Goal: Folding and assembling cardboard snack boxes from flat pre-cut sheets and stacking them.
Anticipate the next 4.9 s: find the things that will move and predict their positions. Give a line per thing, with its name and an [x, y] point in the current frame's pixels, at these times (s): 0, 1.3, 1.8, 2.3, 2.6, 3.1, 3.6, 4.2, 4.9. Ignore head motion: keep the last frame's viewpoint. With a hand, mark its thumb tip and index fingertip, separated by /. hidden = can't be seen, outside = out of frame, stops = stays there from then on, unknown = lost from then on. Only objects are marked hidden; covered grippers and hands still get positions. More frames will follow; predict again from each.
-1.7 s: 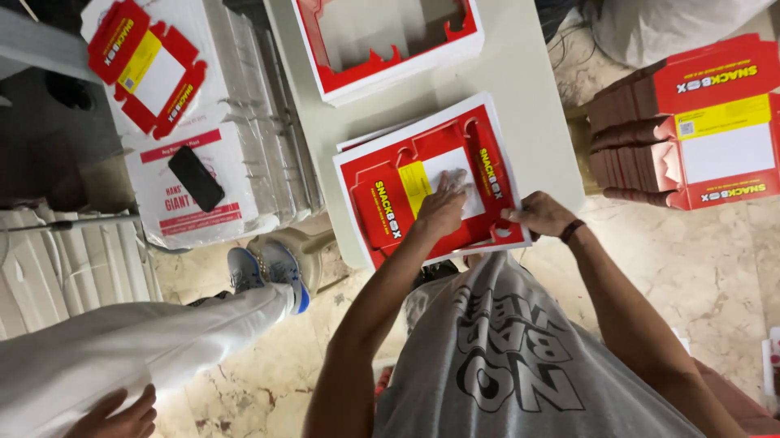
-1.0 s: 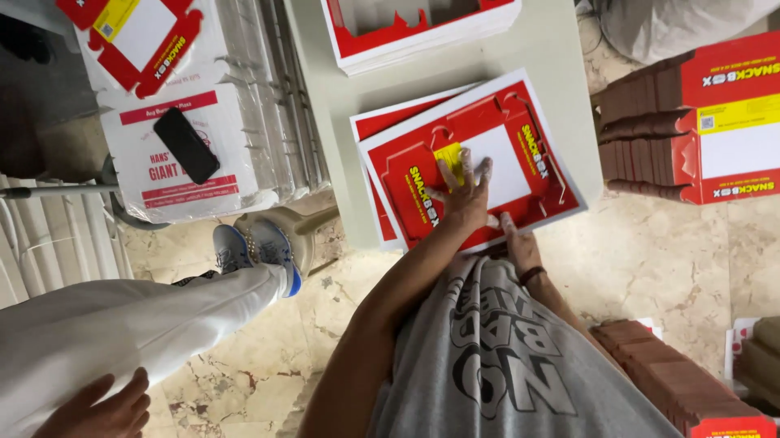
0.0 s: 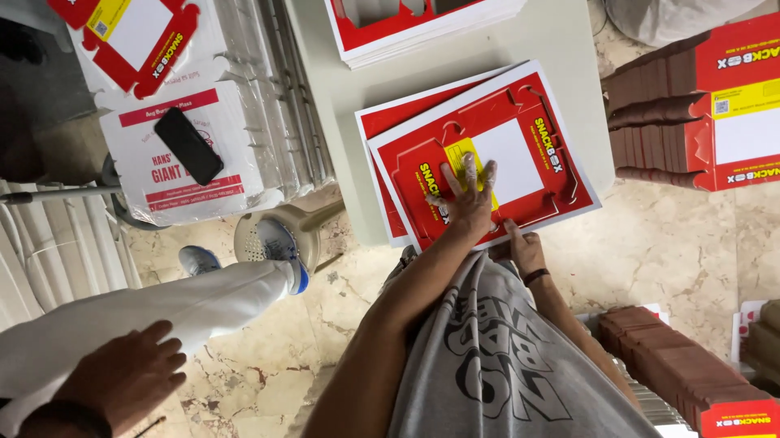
red and white cardboard offcut frames: [484, 168] [493, 174] [493, 174] [495, 170] [493, 163] [493, 169] [491, 175] [431, 4] outside
left hand: [482, 216]/[489, 162] [210, 140]/[156, 121] [299, 165]/[281, 164] [414, 158]/[395, 128] [416, 155]/[396, 119] [411, 163]/[402, 128] [399, 162]/[397, 124] outside outside

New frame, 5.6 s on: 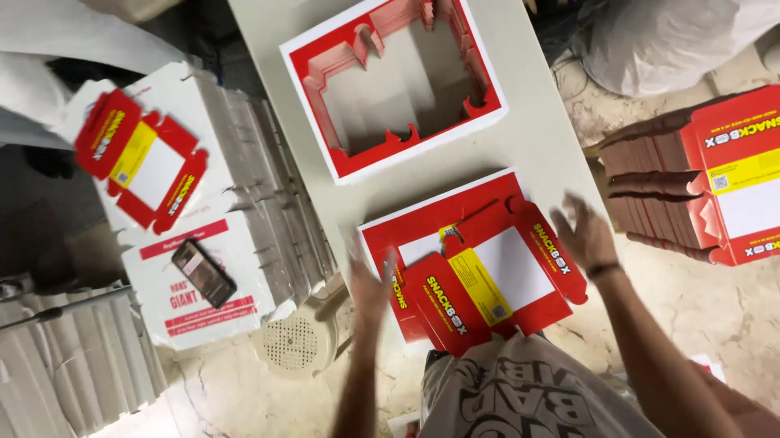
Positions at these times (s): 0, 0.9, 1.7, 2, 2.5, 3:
red snack box blanks: [494, 280] [484, 269] [542, 254] [715, 239] [738, 194] [725, 193]
left hand: [394, 251]/[352, 229] [372, 299]/[369, 279] [445, 241]/[440, 217] [673, 164]/[675, 143] [666, 139]/[694, 104] [679, 131]/[699, 105]
right hand: [552, 207]/[564, 191] [567, 288]/[574, 273] [634, 298]/[627, 284] outside/[772, 302] outside outside

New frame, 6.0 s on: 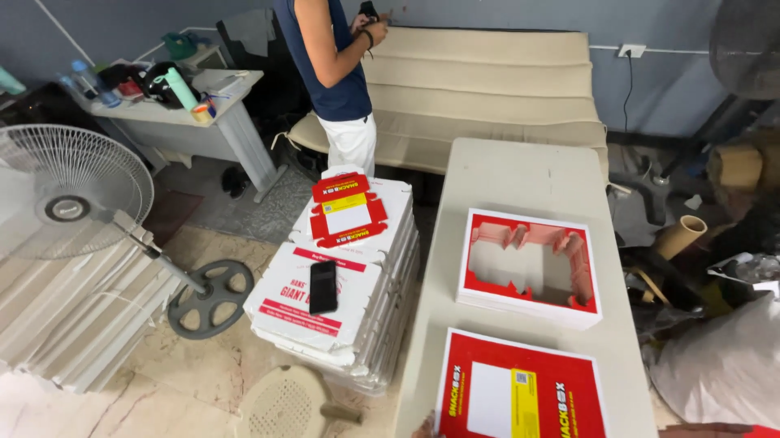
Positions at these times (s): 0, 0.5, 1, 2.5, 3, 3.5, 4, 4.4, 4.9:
red snack box blanks: [518, 395] [541, 435] outside [534, 383] [560, 391] [571, 437] [594, 436] outside [563, 414]
red and white cardboard offcut frames: [518, 395] [541, 435] outside [534, 383] [560, 391] [571, 437] [594, 436] outside [563, 414]

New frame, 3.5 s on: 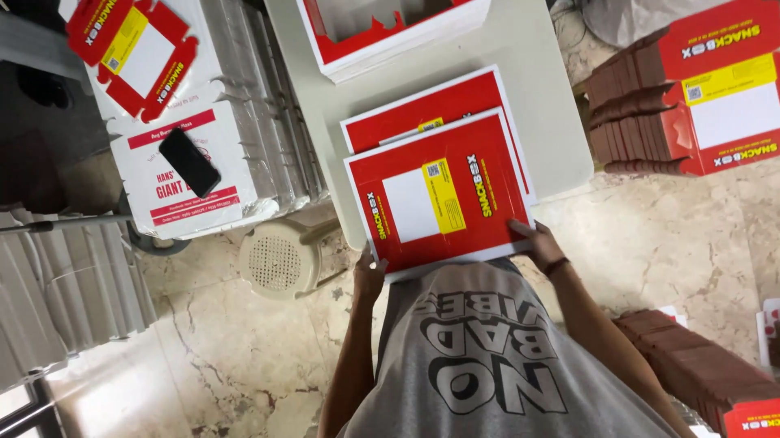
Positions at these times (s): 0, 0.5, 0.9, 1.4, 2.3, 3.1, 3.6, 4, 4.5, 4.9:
red snack box blanks: [439, 197] [460, 183] [472, 182] [437, 170] [413, 164] [450, 160] [448, 159] [425, 153] [428, 156] [408, 151]
red and white cardboard offcut frames: [439, 197] [460, 183] [472, 182] [437, 170] [413, 164] [450, 160] [448, 159] [425, 153] [428, 156] [412, 152]
left hand: [388, 259]/[369, 239] [462, 223]/[448, 179] [504, 228]/[501, 170] [488, 212]/[504, 164] [463, 192]/[481, 145] [456, 216]/[485, 181] [468, 210]/[497, 173] [440, 214]/[469, 173] [436, 222]/[449, 184] [414, 228]/[435, 186]
right hand: [511, 219]/[511, 221] [535, 213]/[506, 220] [515, 230]/[519, 233] [510, 194]/[518, 206] [475, 99]/[485, 123] [478, 215]/[471, 246] [481, 216]/[488, 209] [462, 220]/[469, 230] [467, 220]/[481, 214] [425, 235]/[434, 232]

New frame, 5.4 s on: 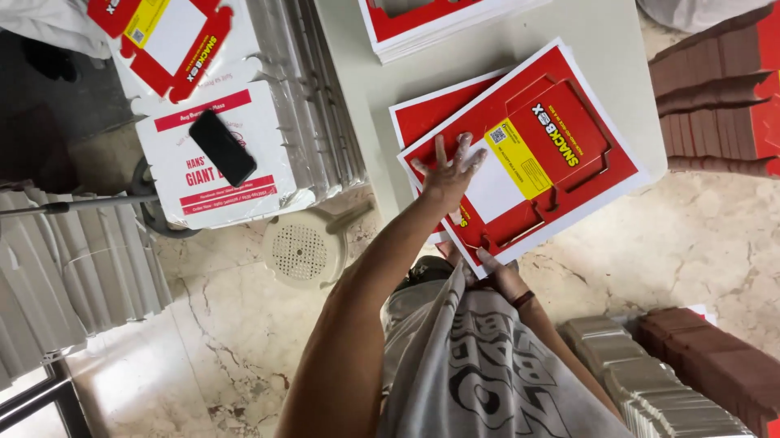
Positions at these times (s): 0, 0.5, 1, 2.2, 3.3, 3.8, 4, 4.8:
red snack box blanks: [522, 162] [526, 165] [479, 194] [490, 170] [503, 178] [510, 173] stops
red and white cardboard offcut frames: [522, 162] [525, 164] [479, 194] [497, 167] [511, 175] [513, 172] [518, 167] [521, 174]
left hand: [451, 206]/[485, 153] [470, 194]/[479, 145] [439, 260]/[429, 258] [558, 202]/[584, 153] [563, 213]/[577, 165] [515, 228]/[520, 172] [510, 224]/[524, 169] [446, 153]/[435, 109]
right hand: [473, 250]/[480, 246] [490, 256]/[486, 254] [552, 228]/[564, 234] [582, 202]/[598, 222] [593, 213]/[583, 234] [528, 228]/[534, 247] [527, 224]/[526, 257] [617, 206]/[642, 199]

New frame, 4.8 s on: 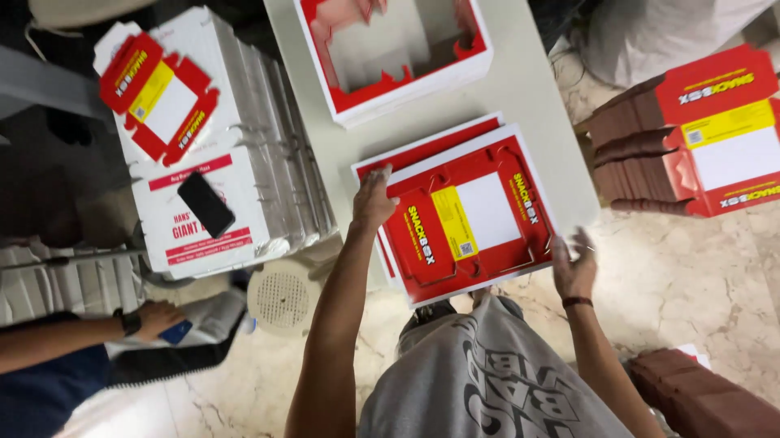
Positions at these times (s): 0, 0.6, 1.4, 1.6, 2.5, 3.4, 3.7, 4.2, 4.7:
red snack box blanks: [467, 217] [469, 217] [462, 219] [462, 219] [462, 219] [448, 205] [453, 204] [659, 190] [771, 129]
red and white cardboard offcut frames: [467, 217] [473, 217] [398, 60] [381, 6] [392, 21] stops
left hand: [400, 200]/[388, 163] [389, 210]/[379, 178] [312, 38]/[301, 5] outside [341, 97]/[307, 67] [378, 217]/[360, 192] [388, 213]/[377, 199] [585, 140]/[572, 120] [671, 81]/[698, 47]
right hand: [554, 242]/[577, 236] [551, 234]/[559, 229] [503, 84]/[515, 63] [489, 30]/[501, 9] [535, 116]/[551, 107] [541, 209]/[541, 193] [535, 218]/[541, 202] [708, 242]/[704, 242] outside

